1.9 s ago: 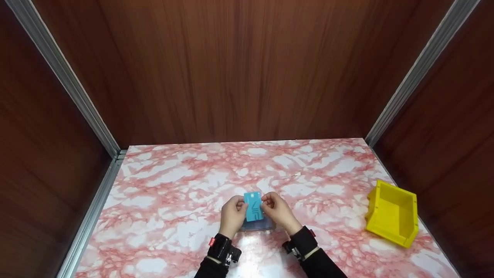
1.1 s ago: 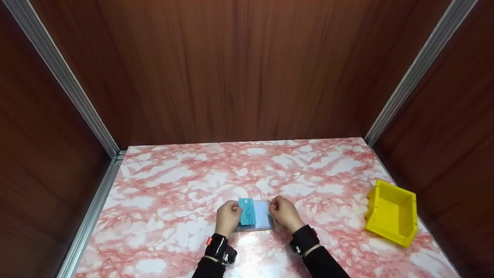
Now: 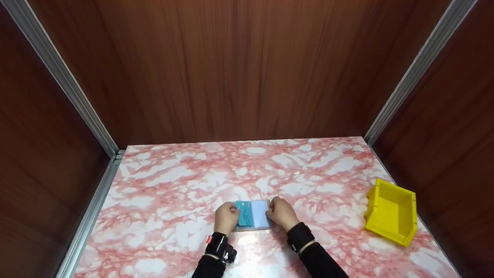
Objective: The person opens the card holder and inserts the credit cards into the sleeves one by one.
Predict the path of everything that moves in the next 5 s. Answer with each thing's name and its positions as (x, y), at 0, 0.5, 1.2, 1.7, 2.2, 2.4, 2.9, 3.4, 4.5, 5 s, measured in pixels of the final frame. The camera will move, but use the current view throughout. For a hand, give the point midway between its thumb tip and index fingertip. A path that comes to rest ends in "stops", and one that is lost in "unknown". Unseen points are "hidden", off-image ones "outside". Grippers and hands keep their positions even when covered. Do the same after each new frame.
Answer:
teal credit card: (244, 214) (245, 214) (247, 214) (250, 214) (253, 214) (255, 214) (257, 213) stops
left hand: (242, 205) (242, 207) (243, 207) (246, 208) (250, 207) (251, 206) (253, 211) (255, 209) (229, 204) (228, 207)
right hand: (274, 208) (274, 208) (274, 208) (274, 208) (274, 208) (274, 208) (274, 208) (274, 208) (284, 205) (287, 208)

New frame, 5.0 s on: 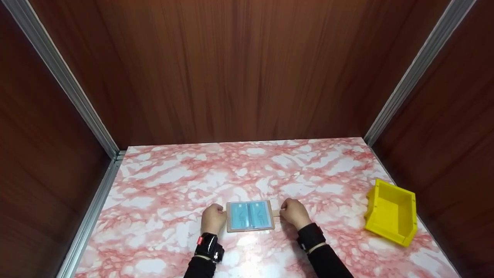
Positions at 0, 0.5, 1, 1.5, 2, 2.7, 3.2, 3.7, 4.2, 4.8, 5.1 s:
tan card holder with clear sleeves: (250, 215) (250, 216) (251, 216) (255, 215) (260, 213) stops
left hand: (228, 208) (230, 209) (233, 207) (244, 202) (258, 207) (259, 214) stops
right hand: (287, 208) (287, 208) (287, 208) (286, 208) (286, 208) (286, 206) (281, 202) (275, 202) (269, 207) stops

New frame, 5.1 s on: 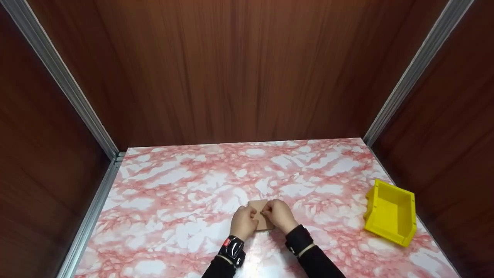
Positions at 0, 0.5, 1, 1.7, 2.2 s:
left hand: (259, 215) (259, 215) (259, 215) (256, 210) (245, 198)
right hand: (267, 210) (267, 211) (267, 212) (270, 208) (280, 194)

